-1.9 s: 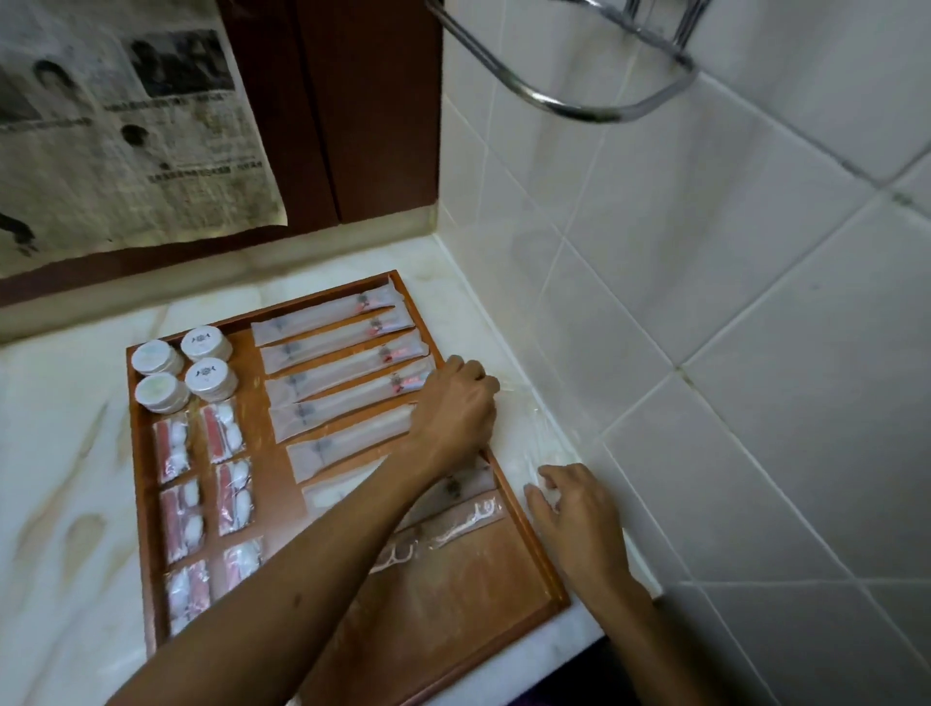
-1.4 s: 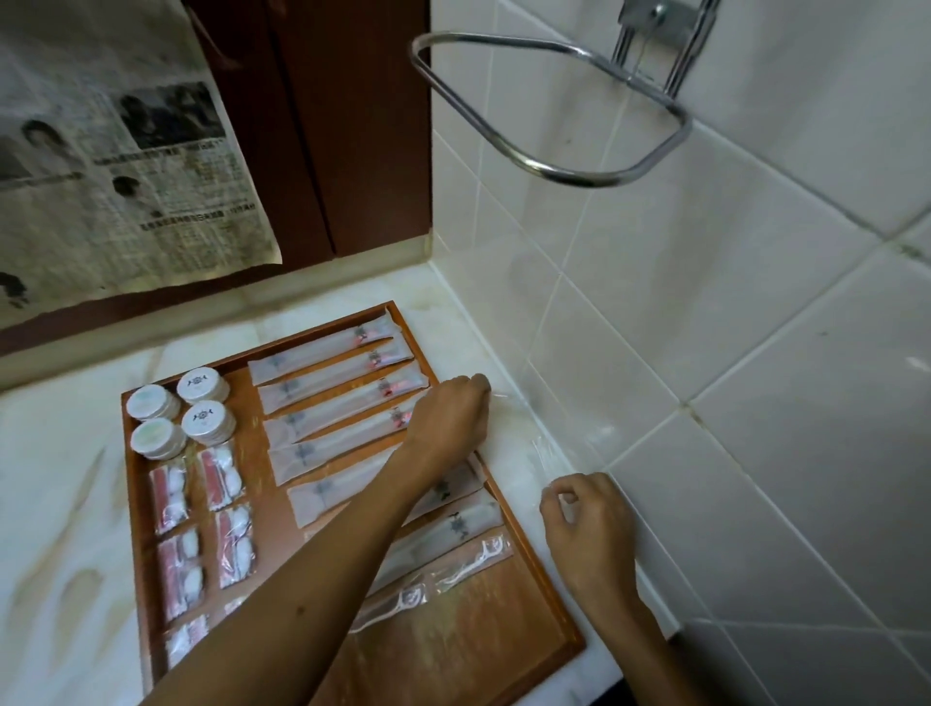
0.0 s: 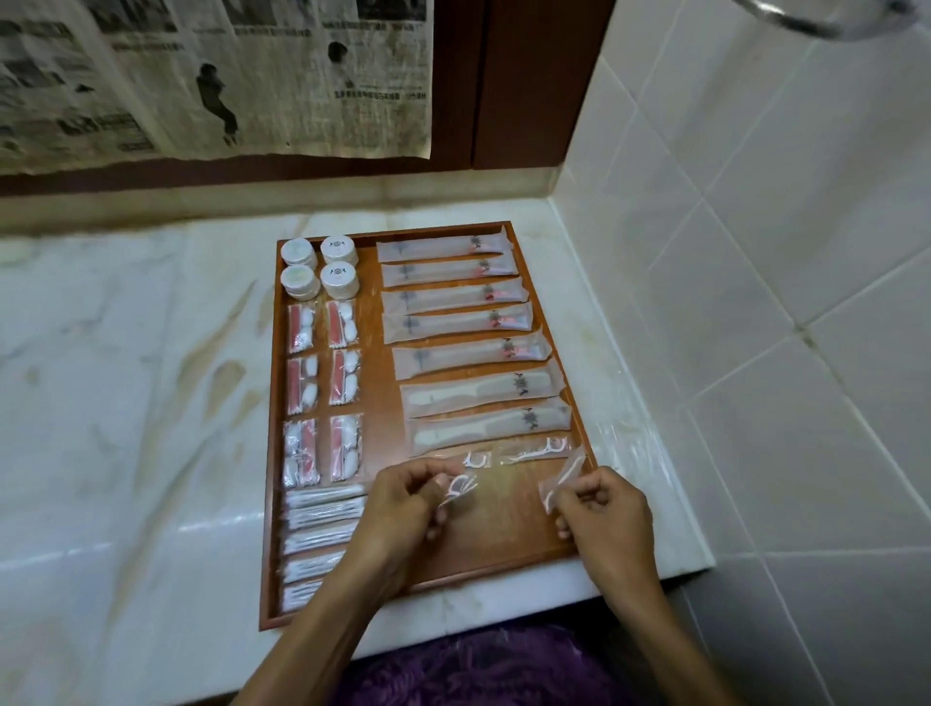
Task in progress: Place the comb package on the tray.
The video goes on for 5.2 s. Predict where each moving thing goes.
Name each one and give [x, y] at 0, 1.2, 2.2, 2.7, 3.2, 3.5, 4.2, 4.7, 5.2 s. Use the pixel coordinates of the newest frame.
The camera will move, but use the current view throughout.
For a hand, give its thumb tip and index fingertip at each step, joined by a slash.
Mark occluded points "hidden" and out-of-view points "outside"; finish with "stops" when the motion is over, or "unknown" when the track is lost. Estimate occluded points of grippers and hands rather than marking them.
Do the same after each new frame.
wrapped white floss pick: [457, 488] [476, 495] [473, 497] [470, 494] [470, 494] [472, 492] [469, 488] stops
wrapped white floss pick: [561, 479] [538, 510] [543, 502] [541, 495] [540, 486] [540, 481] [534, 474] stops
left hand: [449, 478]/[466, 476] [486, 503]/[481, 501] [468, 518]/[458, 530] [451, 552]/[450, 532] [456, 554]/[456, 517] [455, 551]/[456, 514] [454, 547]/[454, 513] [455, 539]/[451, 521] [459, 542]/[450, 534]
right hand: [554, 494]/[563, 502] [554, 522]/[525, 513] [584, 514]/[573, 500] [546, 534]/[546, 509] [545, 533]/[544, 503] [543, 520]/[545, 495] [536, 520]/[538, 488] stops

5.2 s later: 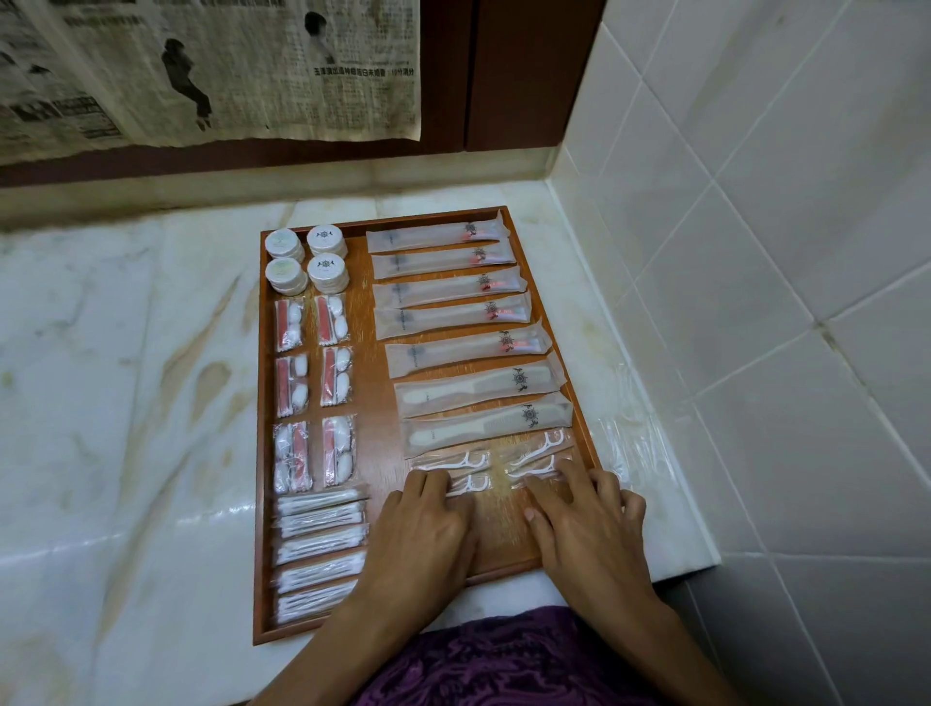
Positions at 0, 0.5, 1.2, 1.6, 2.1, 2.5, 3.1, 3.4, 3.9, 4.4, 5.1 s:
wrapped white floss pick: hidden hidden hidden [613, 399] [597, 373] [477, 456] [475, 530] [478, 527] [476, 531] [476, 530] [471, 517]
wrapped white floss pick: hidden hidden [637, 443] [669, 458] [639, 446] [560, 449] [550, 516] [549, 532] [537, 526] [530, 512] [527, 503]
left hand: [458, 546]/[449, 538] [466, 525]/[458, 517] [597, 375]/[630, 365] [609, 380]/[616, 380] [583, 372]/[585, 375] [461, 466]/[458, 465] [443, 556]/[429, 572] [444, 555]/[441, 561] [455, 547]/[448, 557] [475, 552]/[454, 552] [474, 545]/[456, 530]
right hand: [535, 515]/[532, 488] [545, 503]/[538, 480] [643, 458]/[645, 457] [678, 467]/[670, 467] [656, 446]/[653, 442] [586, 459]/[570, 453] [580, 508]/[565, 486] [573, 537]/[561, 523] [571, 524]/[565, 524] [560, 511]/[549, 510] [559, 521]/[545, 513]

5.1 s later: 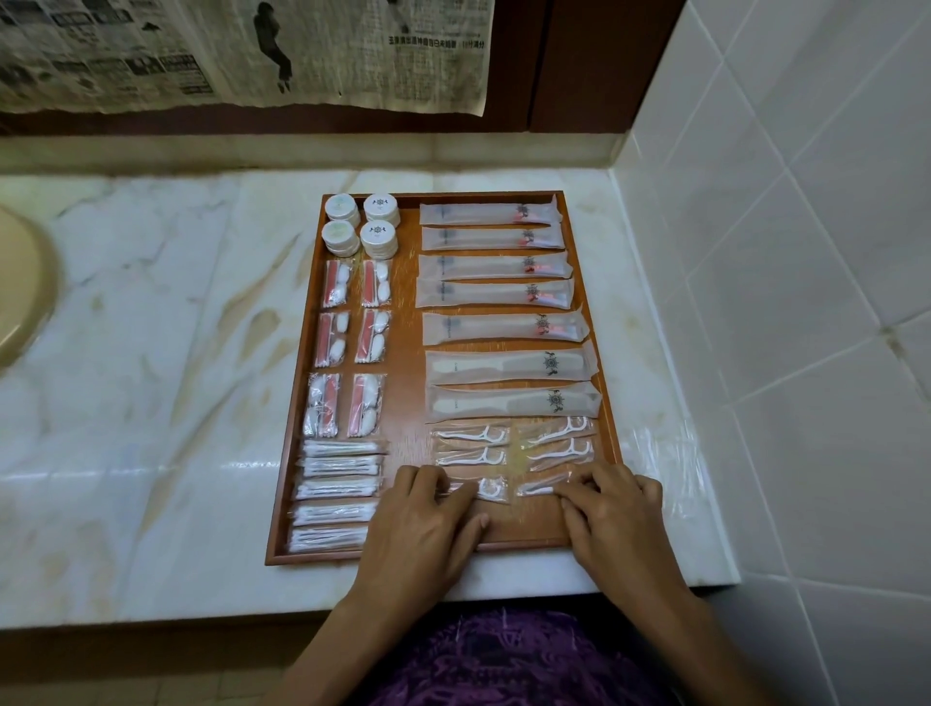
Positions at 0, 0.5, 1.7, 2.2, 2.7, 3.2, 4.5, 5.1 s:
wrapped white floss pick: hidden hidden [654, 463] [602, 436] [494, 457] [472, 483] [478, 506] [478, 525]
wrapped white floss pick: hidden hidden [720, 487] [707, 507] [585, 497] [573, 509] [540, 523] [550, 527]
left hand: [480, 512]/[466, 498] [481, 509]/[470, 488] [638, 431]/[645, 434] [584, 423]/[613, 407] [469, 468]/[484, 471] [442, 501]/[452, 494] [452, 493]/[456, 497] [452, 499]/[416, 514]
right hand: [570, 508]/[557, 497] [583, 495]/[570, 485] [702, 522]/[717, 524] [687, 522]/[685, 522] [610, 503]/[604, 492] [597, 494]/[595, 484] [522, 529]/[526, 526] [593, 523]/[548, 512]

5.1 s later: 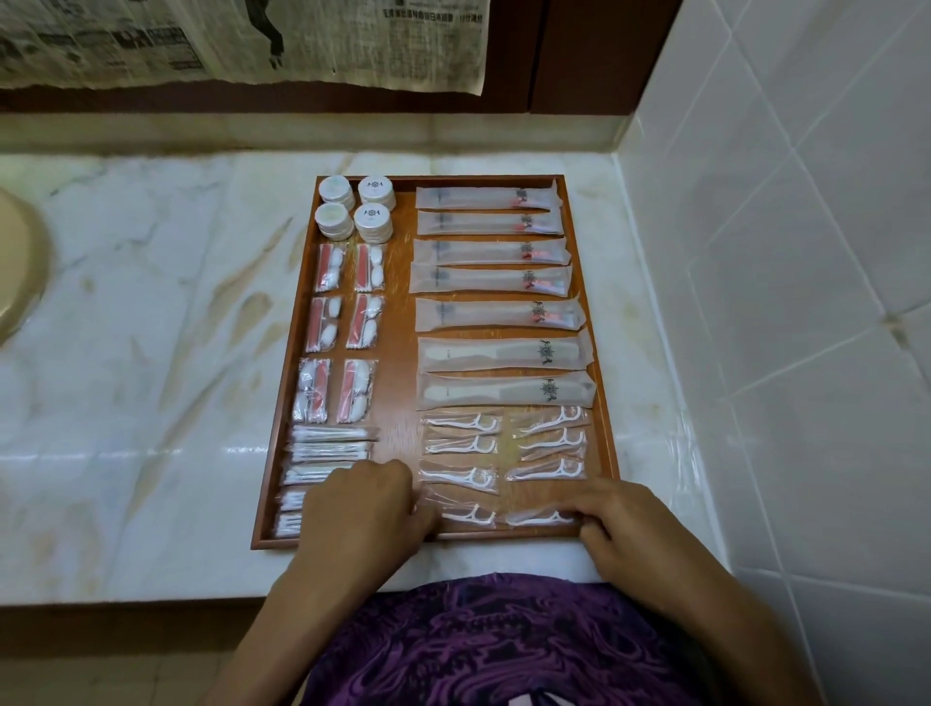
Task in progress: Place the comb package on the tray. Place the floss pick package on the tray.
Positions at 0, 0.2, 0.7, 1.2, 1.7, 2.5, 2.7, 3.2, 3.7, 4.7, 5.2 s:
left hand: [440, 487]/[403, 501] [455, 513]/[442, 515] [470, 585]/[457, 525] [470, 583]/[465, 527] [459, 478]/[453, 448] [423, 208]/[432, 200] [420, 199]/[431, 192] [430, 204]/[429, 211] [436, 210]/[436, 219] [440, 188]/[439, 192] [430, 199]/[430, 210]
right hand: [583, 514]/[537, 502] [576, 527]/[530, 511] [576, 549]/[540, 502] [577, 555]/[546, 500] [569, 485]/[541, 453] [557, 225]/[543, 213] [555, 207]/[541, 199] [536, 227]/[535, 220] [531, 238]/[532, 225] [538, 201]/[544, 194] [541, 207]/[542, 203]

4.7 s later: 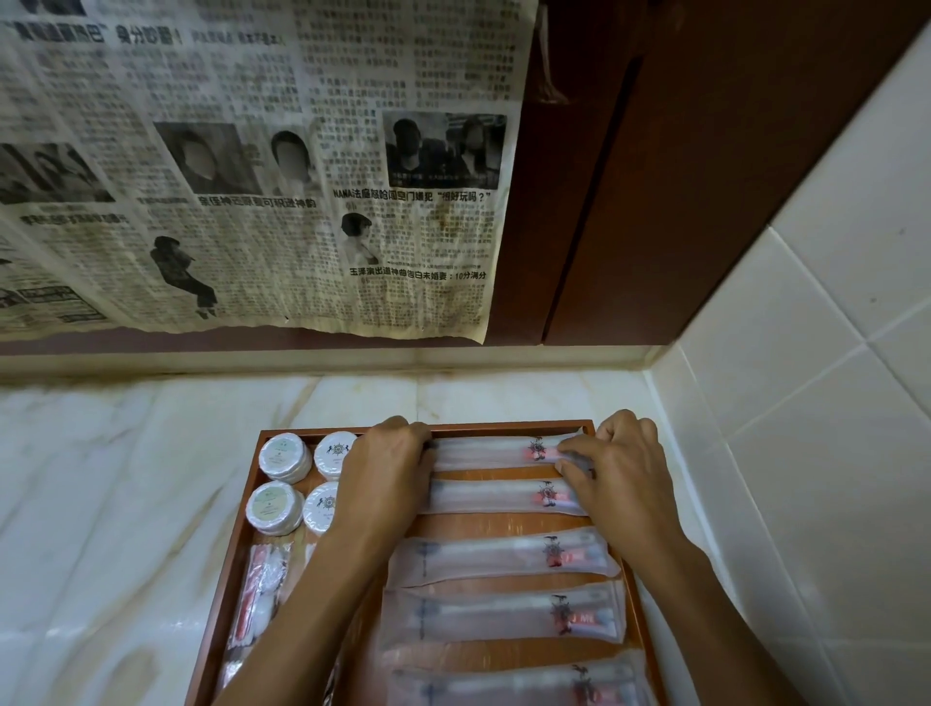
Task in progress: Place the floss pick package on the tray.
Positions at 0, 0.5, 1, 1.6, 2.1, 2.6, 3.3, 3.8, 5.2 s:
left hand: [428, 445]/[426, 448] [414, 463]/[413, 483] [418, 462]/[414, 479] [418, 489]/[429, 465] [418, 492]/[431, 463] [417, 497]/[412, 508] [414, 502]/[410, 504] [417, 538]/[414, 547] [424, 608]/[420, 589]
right hand: [560, 457]/[567, 442] [566, 467]/[567, 460] [544, 455]/[538, 438] [527, 460]/[523, 453] [540, 468]/[523, 462] [549, 500]/[539, 494] [559, 495]/[545, 483] [569, 565]/[561, 547] [588, 620]/[581, 605]

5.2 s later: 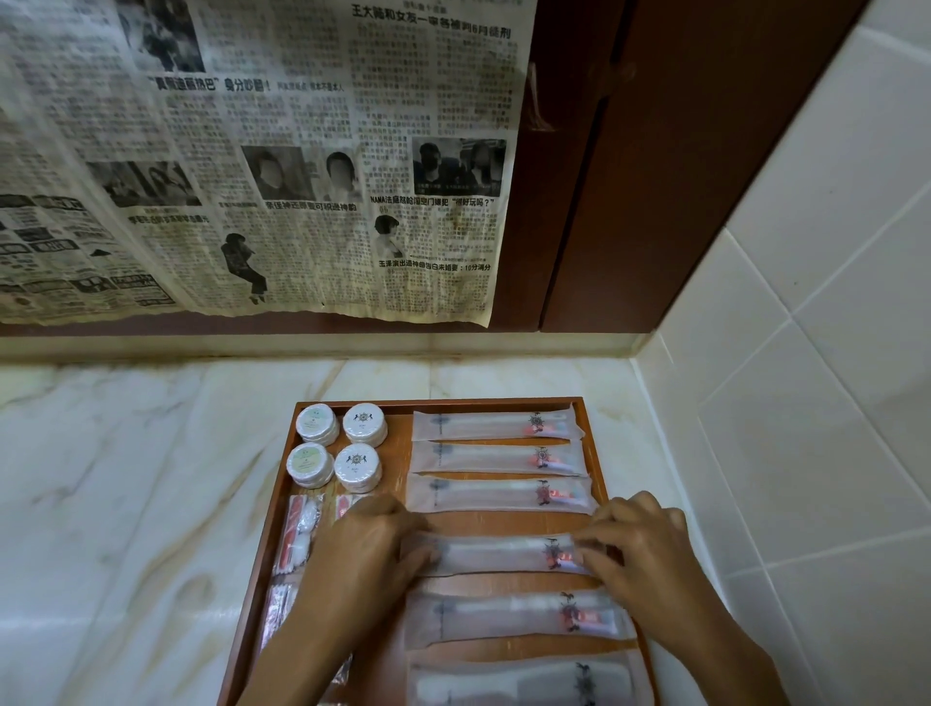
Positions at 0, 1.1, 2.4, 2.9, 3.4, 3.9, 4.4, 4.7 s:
frosted toothbrush package: [500, 553] [502, 531] stops
frosted toothbrush package: [518, 616] [511, 614] [507, 579] [513, 586] stops
left hand: [437, 542]/[433, 530] [436, 606]/[430, 592] [421, 568]/[415, 551] [434, 560]/[433, 547] [440, 508]/[439, 510] [439, 495]/[440, 494] [450, 472]/[446, 460] [436, 485]/[440, 478]
right hand: [576, 561]/[569, 547] [583, 616]/[574, 600] [579, 569]/[575, 555] [567, 548]/[559, 533] [559, 503]/[551, 493] [560, 494]/[550, 489] [551, 473]/[541, 459] [563, 484]/[552, 478]

